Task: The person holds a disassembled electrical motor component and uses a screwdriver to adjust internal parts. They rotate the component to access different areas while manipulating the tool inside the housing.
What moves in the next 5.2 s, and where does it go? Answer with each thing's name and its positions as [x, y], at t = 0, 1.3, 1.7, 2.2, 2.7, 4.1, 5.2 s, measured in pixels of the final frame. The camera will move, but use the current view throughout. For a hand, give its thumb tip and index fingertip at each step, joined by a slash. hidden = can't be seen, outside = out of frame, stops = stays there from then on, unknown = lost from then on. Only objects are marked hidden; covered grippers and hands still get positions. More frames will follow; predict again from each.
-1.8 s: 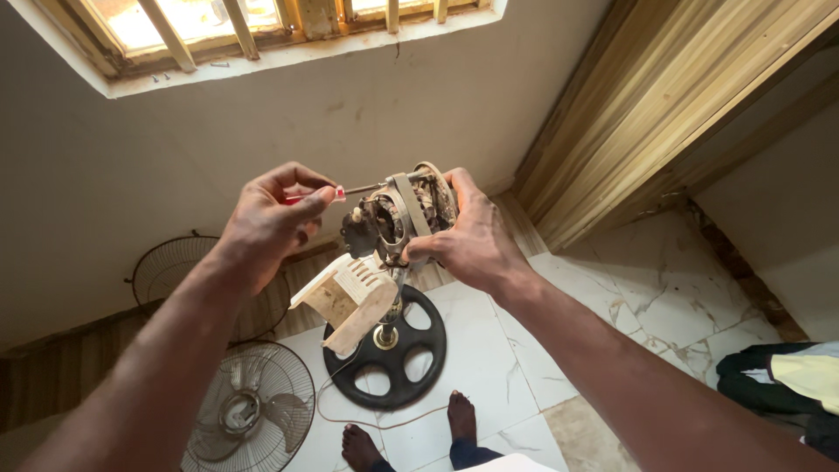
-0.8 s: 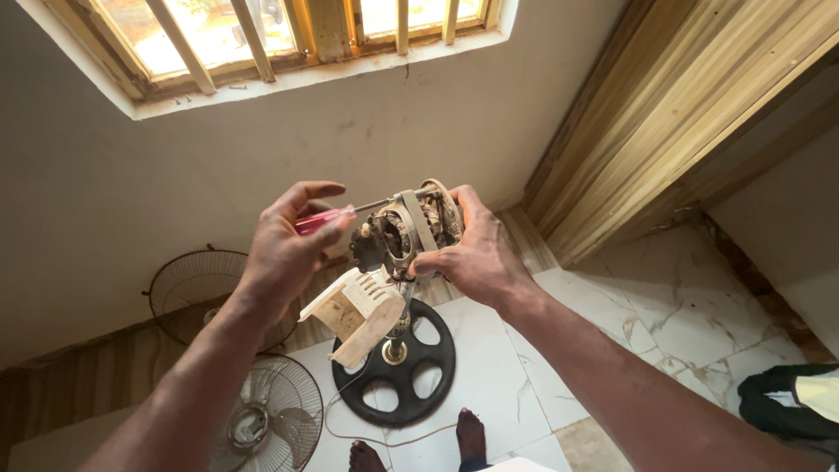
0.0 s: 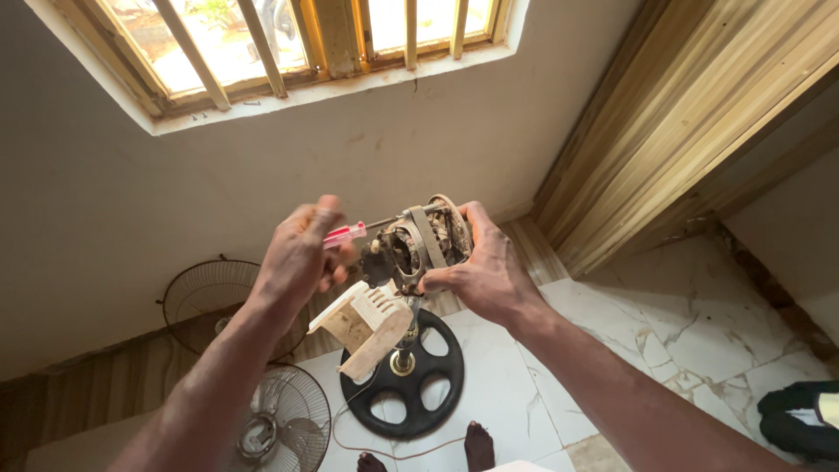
left hand: [335, 210]/[348, 225] [346, 220]/[345, 227] [320, 208]/[344, 232] [349, 240]/[351, 231] [340, 219]/[348, 258] [347, 222]/[348, 214] [334, 214]/[349, 217]

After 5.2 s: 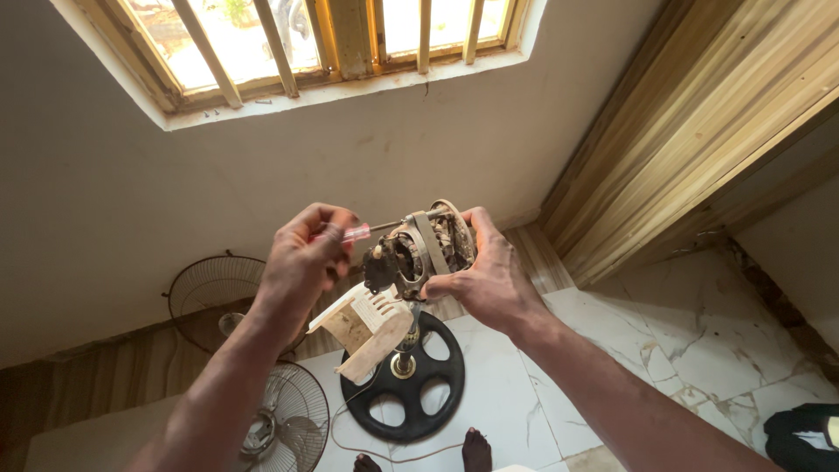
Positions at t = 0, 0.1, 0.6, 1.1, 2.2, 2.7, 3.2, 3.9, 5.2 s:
left hand: [341, 216]/[356, 220] [340, 218]/[353, 244] [356, 239]/[352, 230] [332, 220]/[344, 250] [348, 228]/[345, 232] [317, 203]/[354, 256] [346, 229]/[341, 236] [341, 224]/[349, 262] [346, 233]/[350, 227]

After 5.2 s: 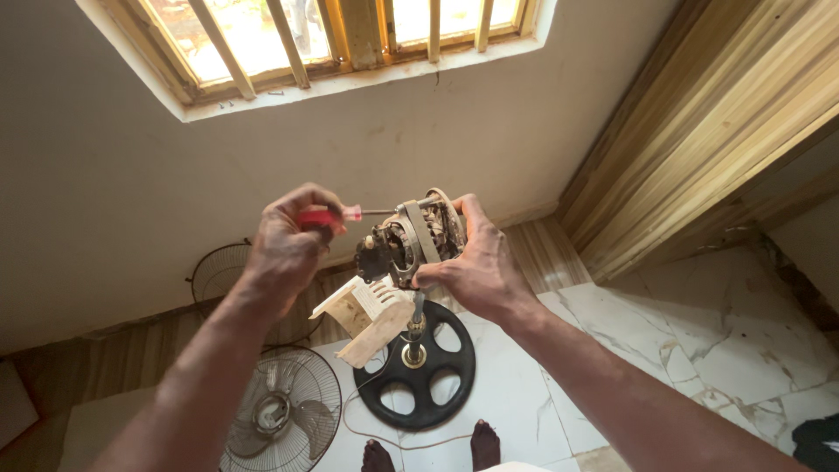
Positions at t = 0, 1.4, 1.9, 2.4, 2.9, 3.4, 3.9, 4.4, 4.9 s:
left hand: [342, 223]/[345, 218] [350, 213]/[346, 227] [327, 193]/[338, 230] [348, 215]/[342, 212] [345, 214]/[338, 232] [336, 201]/[351, 223] [345, 230]/[354, 225] [340, 218]/[342, 226] [339, 233]/[336, 229]

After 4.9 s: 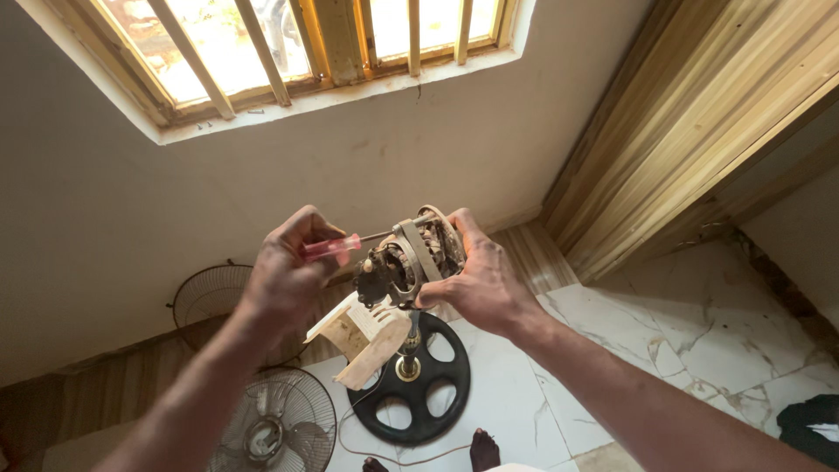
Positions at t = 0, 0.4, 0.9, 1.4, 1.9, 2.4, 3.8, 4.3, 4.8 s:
red-handled screwdriver: [347, 244] [353, 255] [355, 250] [359, 258] [359, 260] [356, 269] [362, 260] [367, 257] [379, 248]
left hand: [338, 255]/[335, 252] [347, 247]/[347, 260] [359, 251]/[346, 256] [353, 248]/[356, 245] [371, 258]/[353, 264] [355, 253]/[356, 255] [361, 250]/[353, 261] [373, 241]/[358, 261] [381, 242]/[357, 260]
right hand: [422, 297]/[440, 242] [423, 297]/[440, 239] [422, 299]/[443, 240] [429, 302]/[442, 242] [434, 306]/[441, 246] [435, 309]/[443, 247] [441, 306]/[445, 247] [437, 306]/[443, 247] [430, 298]/[443, 237]

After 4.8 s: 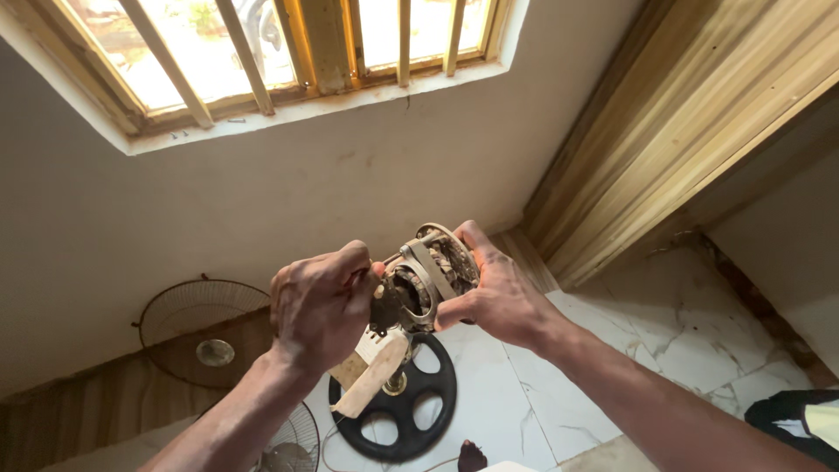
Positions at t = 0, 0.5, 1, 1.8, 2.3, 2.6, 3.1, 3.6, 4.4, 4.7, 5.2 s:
red-handled screwdriver: [378, 270] [366, 280] [377, 267] [324, 271] [446, 281] [471, 300] [443, 313] [421, 347] [362, 371] [383, 341] [398, 326]
exposed metal fan motor: [426, 275] [424, 280] [422, 277] [426, 274] [444, 285] [458, 294] [491, 315] [491, 315] [491, 315] [471, 327] [465, 304]
long metal screw: hidden hidden hidden hidden [486, 269] [490, 278] [478, 282] [450, 321] [429, 319] [423, 319] [432, 309]
spare long metal screws: hidden hidden hidden hidden [491, 274] [496, 280] [490, 307] [497, 336] hidden hidden hidden
left hand: [380, 263]/[355, 283] [374, 264]/[362, 275] [375, 261]/[358, 278] [347, 268]/[343, 273] [475, 281]/[468, 277] [495, 292]/[481, 287] [470, 299]/[472, 309] [443, 336]/[441, 340] [396, 350]/[392, 345] [414, 325]/[407, 323] [433, 314]/[424, 315]
right hand: [434, 321]/[444, 256] [440, 327]/[450, 264] [433, 324]/[443, 258] [428, 320]/[465, 243] [532, 194]/[450, 230] [537, 192]/[447, 246] [527, 218]/[433, 273] [466, 304]/[445, 305] [466, 326]/[487, 266] [458, 318]/[476, 254] [451, 305]/[465, 256]

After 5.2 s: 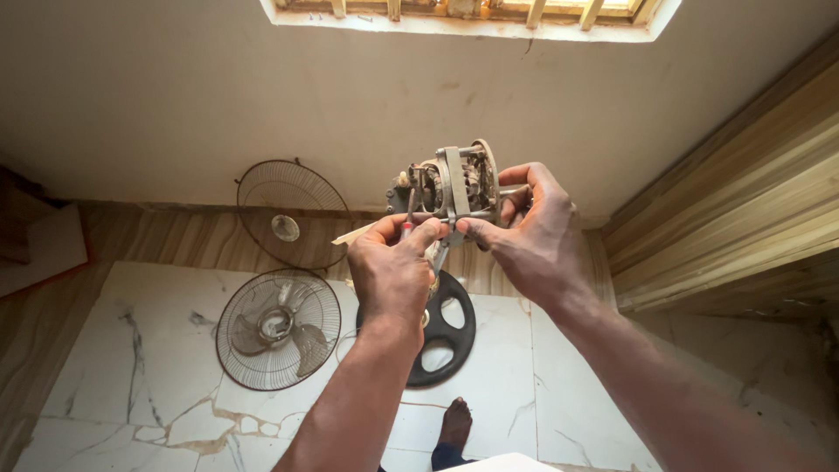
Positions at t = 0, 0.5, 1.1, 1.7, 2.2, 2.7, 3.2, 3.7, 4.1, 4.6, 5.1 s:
red-handled screwdriver: [408, 222] [412, 218] [417, 216] [402, 218] [411, 217] [424, 230] [402, 218] [396, 226] [399, 227] [388, 226] [391, 226]
exposed metal fan motor: [451, 185] [454, 180] [460, 180] [453, 178] [448, 167] stops
left hand: [442, 225]/[434, 223] [439, 218]/[434, 224] [437, 219]/[432, 223] [419, 225]/[423, 216] [432, 219]/[433, 214] [428, 227]/[431, 219] [395, 219]/[405, 221] [389, 228]/[395, 226] [395, 230]/[403, 229] [392, 214]/[395, 238] [389, 235]/[393, 218]
right hand: [462, 225]/[496, 188] [459, 225]/[495, 188] [460, 220]/[497, 192] [452, 227]/[499, 181] [444, 230]/[490, 172] [444, 223]/[490, 174] stops

